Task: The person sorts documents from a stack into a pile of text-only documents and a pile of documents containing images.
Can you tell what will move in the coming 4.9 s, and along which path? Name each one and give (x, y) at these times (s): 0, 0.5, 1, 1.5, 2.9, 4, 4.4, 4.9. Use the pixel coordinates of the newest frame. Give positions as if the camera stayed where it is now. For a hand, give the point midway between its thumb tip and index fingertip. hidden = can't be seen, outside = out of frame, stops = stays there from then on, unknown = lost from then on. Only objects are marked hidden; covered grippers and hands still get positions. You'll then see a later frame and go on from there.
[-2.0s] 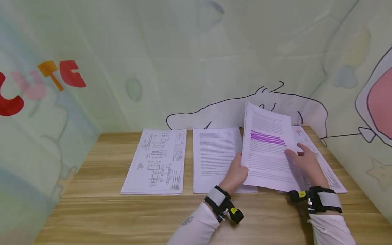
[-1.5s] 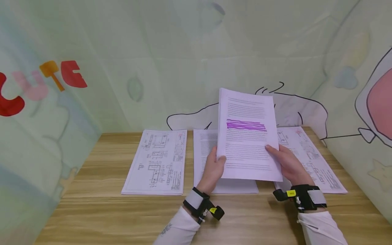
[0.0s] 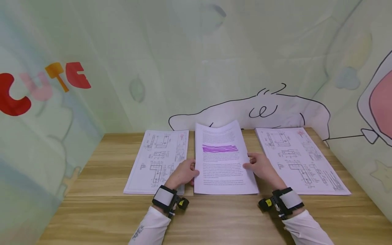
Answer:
technical drawing document with red stamp: (296, 159) (296, 159) (296, 159) (296, 159) (289, 155) (258, 141) (236, 136) (206, 137)
left hand: (202, 166) (200, 166) (216, 151) (259, 159) (276, 168) (238, 155) (216, 148) (184, 150)
right hand: (249, 159) (251, 157) (266, 148) (291, 144) (310, 157) (279, 146) (259, 141) (229, 147)

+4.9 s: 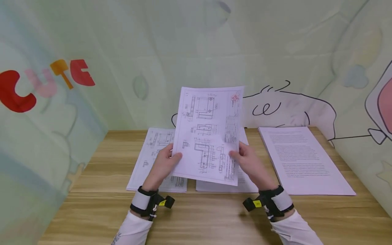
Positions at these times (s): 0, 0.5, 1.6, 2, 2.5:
technical drawing document with red stamp: (209, 134) (176, 141) (164, 158) (160, 157) (160, 157)
left hand: (186, 148) (158, 156) (141, 166) (148, 155) (185, 143)
right hand: (232, 146) (202, 153) (189, 164) (193, 158) (229, 148)

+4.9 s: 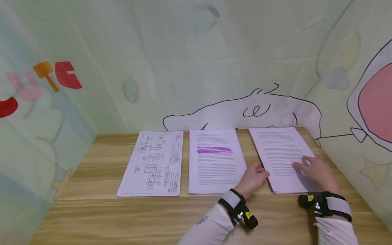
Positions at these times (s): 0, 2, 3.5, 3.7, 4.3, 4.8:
plain text document: (285, 157) (250, 139) (218, 159) stops
left hand: (270, 167) (229, 150) (201, 159) (201, 159) (201, 153) (228, 153)

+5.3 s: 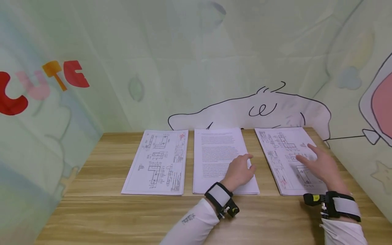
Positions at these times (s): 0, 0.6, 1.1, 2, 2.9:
technical drawing document: (295, 158) (295, 158) (289, 157) (279, 155) (247, 136)
left hand: (258, 160) (275, 167) (274, 166) (266, 163) (232, 152)
right hand: (306, 150) (315, 160) (317, 160) (301, 155) (272, 142)

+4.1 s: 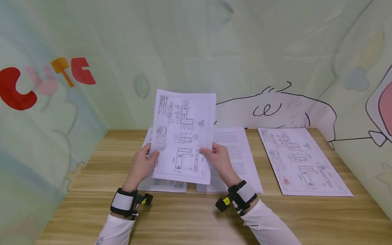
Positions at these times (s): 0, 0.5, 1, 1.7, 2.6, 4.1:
technical drawing document: hidden (167, 148) (162, 157) stops

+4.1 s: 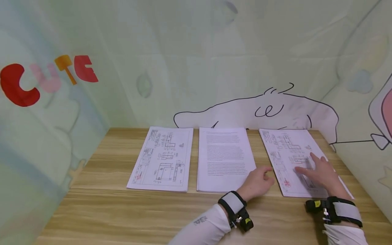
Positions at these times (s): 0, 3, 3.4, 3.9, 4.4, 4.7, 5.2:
technical drawing document with red stamp: (298, 159) (238, 141) (209, 141) (181, 138) (167, 151) (164, 156) (165, 157)
left hand: (278, 172) (221, 147) (192, 143) (163, 145) (147, 154) (146, 158) (145, 160)

